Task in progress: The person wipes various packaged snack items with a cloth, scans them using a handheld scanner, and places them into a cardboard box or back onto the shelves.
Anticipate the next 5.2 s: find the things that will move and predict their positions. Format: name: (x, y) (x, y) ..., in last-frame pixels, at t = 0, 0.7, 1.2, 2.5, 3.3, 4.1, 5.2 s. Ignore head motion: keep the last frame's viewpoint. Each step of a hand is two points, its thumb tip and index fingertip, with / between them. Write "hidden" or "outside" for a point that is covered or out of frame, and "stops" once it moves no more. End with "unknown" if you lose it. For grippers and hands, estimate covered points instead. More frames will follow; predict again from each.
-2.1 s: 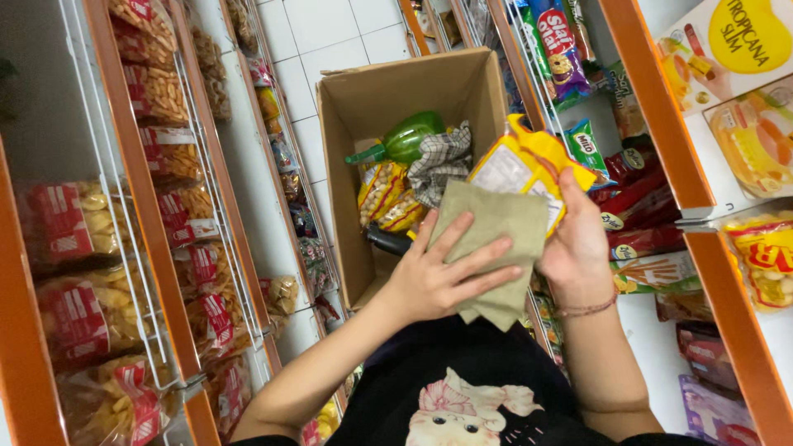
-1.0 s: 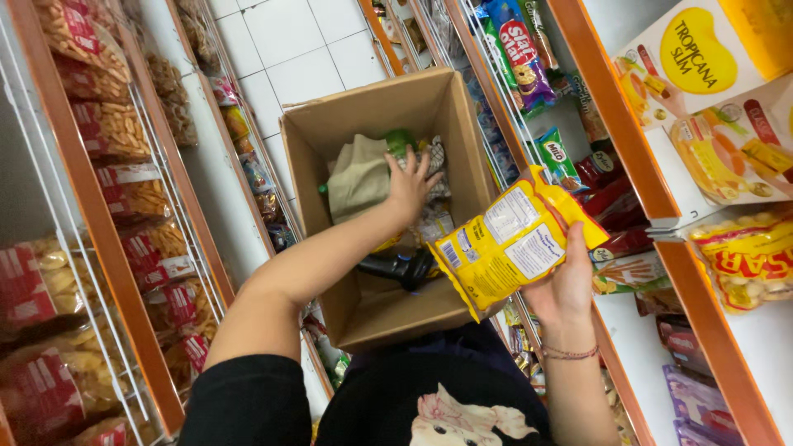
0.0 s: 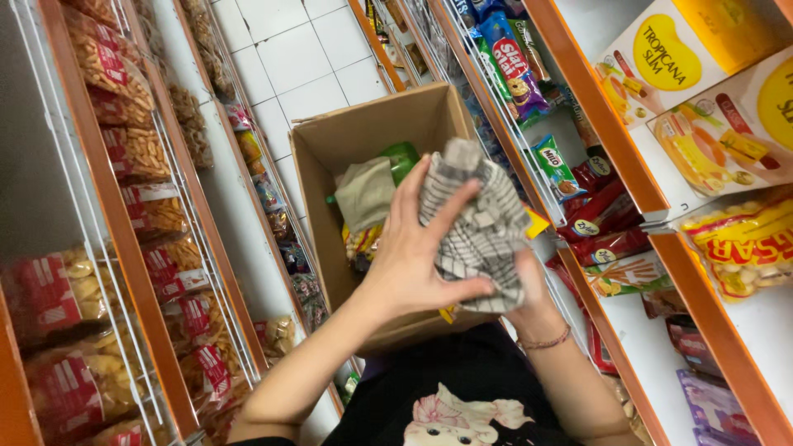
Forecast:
checkered cloth: (475, 225) (482, 269) (411, 273) (493, 277) (442, 212) (422, 221) (422, 221)
black handheld barcode scanner: (393, 272) (393, 272) (393, 272) (393, 272) (393, 272) (399, 269) (443, 312)
yellow Gangsar peanut bag: (514, 229) (488, 221) (504, 221) (478, 204) (529, 257) (550, 278) (522, 198)
left hand: (471, 273)/(469, 189) (472, 297)/(472, 289) (395, 255)/(414, 238) (475, 292)/(465, 277) (448, 240)/(439, 220) (406, 271)/(408, 260) (457, 353)/(447, 314)
right hand: (511, 226)/(480, 209) (531, 203)/(487, 192) (586, 203)/(530, 154) (516, 232)/(478, 208) (581, 263)/(544, 227) (556, 256)/(489, 233) (518, 214)/(551, 170)

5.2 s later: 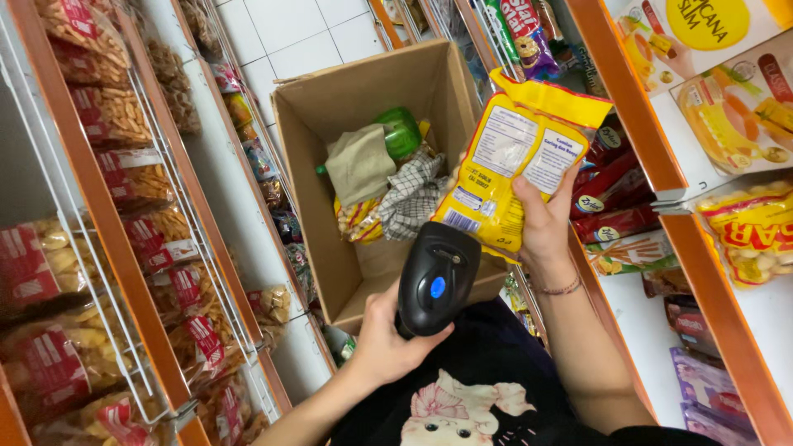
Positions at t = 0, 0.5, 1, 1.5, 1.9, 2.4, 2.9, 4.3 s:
black handheld barcode scanner: (435, 282) (434, 276) (433, 230) (410, 249) (394, 263) stops
yellow Gangsar peanut bag: (520, 164) (535, 161) (558, 179) (541, 212) (536, 220) (670, 279) (695, 271) (736, 257)
left hand: (448, 325)/(439, 285) (443, 318)/(433, 277) (421, 226)/(421, 222) (463, 215)/(460, 191) (565, 298)/(554, 197) (677, 340)/(727, 234) (738, 306)/outside (717, 289)/outside
right hand: (516, 180)/(552, 133) (526, 175)/(595, 134) (542, 200)/(629, 181) (517, 230)/(596, 206) (570, 304)/(607, 259) (662, 334)/(716, 313) (746, 340)/outside (726, 339)/(762, 340)

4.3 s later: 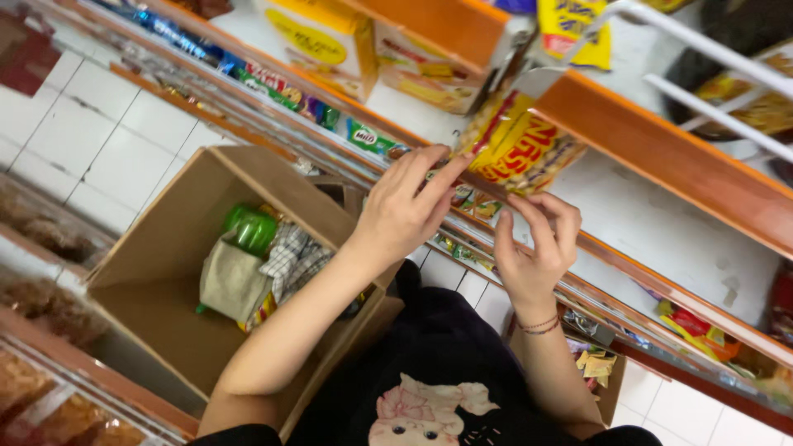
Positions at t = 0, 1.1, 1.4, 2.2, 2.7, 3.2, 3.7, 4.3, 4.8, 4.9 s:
olive green cloth: (233, 281) (233, 281) (233, 281) (220, 272) (172, 325) (154, 342) (137, 335) (210, 359) (208, 360) (160, 359)
yellow Gangsar peanut bag: hidden hidden hidden (223, 317) (223, 317) (236, 316) (123, 340) (132, 352) (210, 332) (222, 324)
left hand: (448, 190)/(463, 155) (294, 280)/(294, 272) (295, 286)/(289, 284) (242, 278)/(208, 249) (123, 353)/(142, 326) (123, 361)/(149, 324) (131, 340)/(135, 306) (260, 367)/(232, 308) (244, 378)/(191, 325) (200, 380)/(137, 344)
right hand: (506, 210)/(513, 197) (251, 263)/(240, 262) (260, 259)/(251, 258) (263, 258)/(253, 256) (261, 287)/(251, 277) (267, 273)/(265, 269) (249, 287)/(248, 286) (232, 320)/(229, 250) (291, 258)/(279, 227) (300, 251)/(288, 222)

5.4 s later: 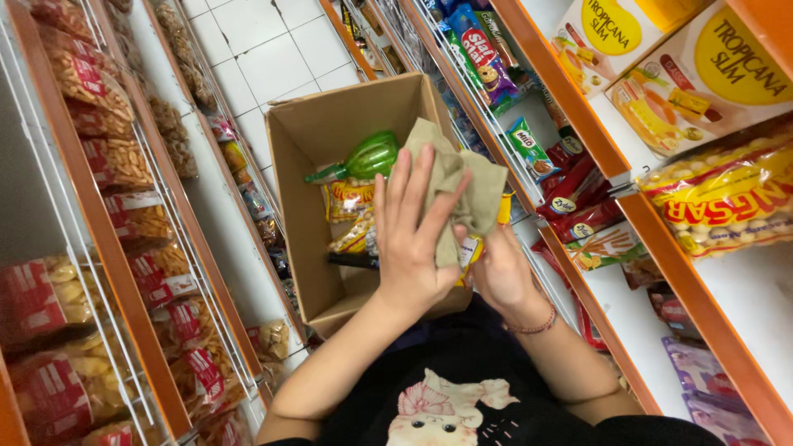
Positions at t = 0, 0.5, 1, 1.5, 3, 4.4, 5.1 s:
olive green cloth: (456, 188) (472, 253) (409, 282) (412, 255) (406, 261) (350, 202) (350, 202)
checkered cloth: (392, 207) (392, 207) (392, 207) (392, 207) (392, 207) (424, 218) (466, 220)
yellow Gangsar peanut bag: (477, 235) (468, 192) (485, 203) (473, 228) (484, 192) (510, 217) (418, 171)
left hand: (462, 232)/(468, 176) (469, 281)/(463, 281) (375, 258)/(394, 229) (434, 280)/(423, 250) (417, 290)/(417, 282) (418, 212)/(433, 193) (455, 262)/(458, 247)
right hand: (488, 213)/(463, 187) (536, 160)/(491, 133) (581, 161)/(517, 125) (535, 201)/(487, 176) (569, 167)/(516, 141) (571, 206)/(541, 187) (490, 186)/(451, 176)

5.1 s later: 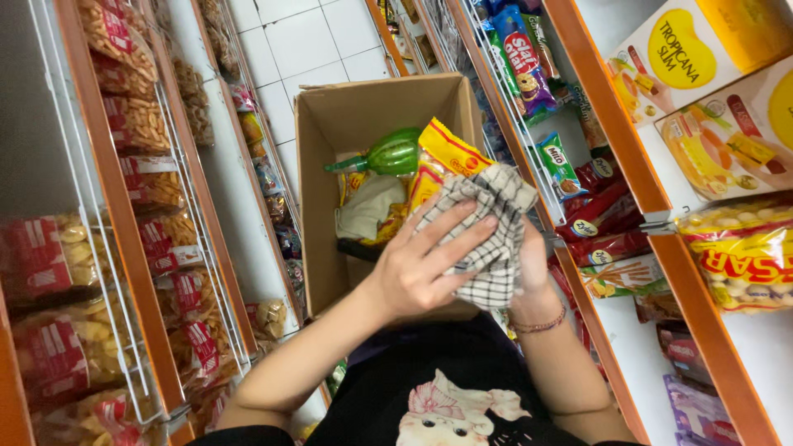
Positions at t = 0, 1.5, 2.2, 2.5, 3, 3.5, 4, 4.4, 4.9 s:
checkered cloth: (483, 235) (439, 266) (502, 293) (457, 156) (399, 196) (405, 205) stops
black handheld barcode scanner: (359, 250) (359, 250) (359, 250) (359, 250) (359, 250) (393, 229) (419, 114) (365, 256) (359, 258)
yellow Gangsar peanut bag: (444, 180) (496, 187) (489, 200) (469, 269) (508, 277) (489, 282) (508, 268) (507, 247) (501, 258)
left hand: (465, 277)/(472, 263) (445, 293)/(459, 275) (478, 328)/(506, 299) (446, 208)/(457, 177) (413, 213)/(437, 195) (387, 256)/(386, 253) (409, 232)/(420, 201) (336, 327)/(354, 301) (332, 327)/(367, 278)
right hand: (510, 200)/(471, 184) (552, 217)/(493, 171) (539, 249)/(484, 200) (506, 269)/(467, 230) (562, 280)/(510, 226) (540, 298)/(510, 237) (547, 300)/(540, 236) (545, 283)/(523, 213) (535, 302)/(523, 234)

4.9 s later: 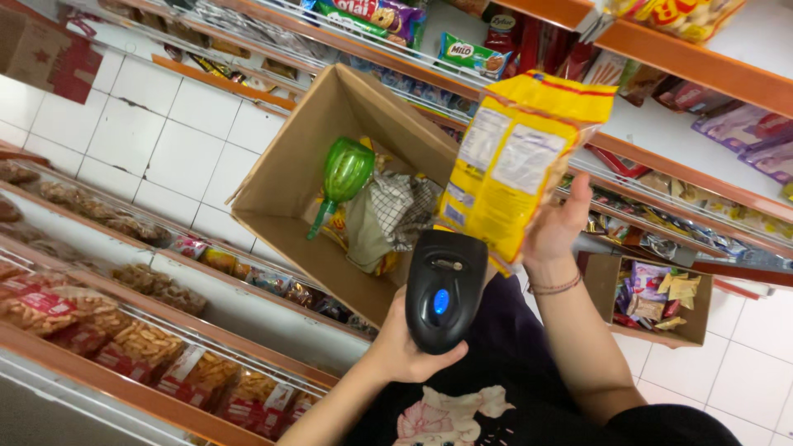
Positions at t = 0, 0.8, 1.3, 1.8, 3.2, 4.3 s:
black handheld barcode scanner: (442, 291) (681, 187) outside outside outside (360, 234)
yellow Gangsar peanut bag: (518, 167) (665, 145) outside outside outside hidden
left hand: (463, 348)/(446, 288) (601, 275)/(585, 203) (751, 161)/(780, 100) (776, 111)/(790, 27) (729, 105)/(712, 48) (410, 234)/(400, 235)
right hand: (583, 172)/(514, 133) (646, 203)/(721, 123) (774, 96)/outside outside (743, 78)/outside (424, 251)/(394, 239)

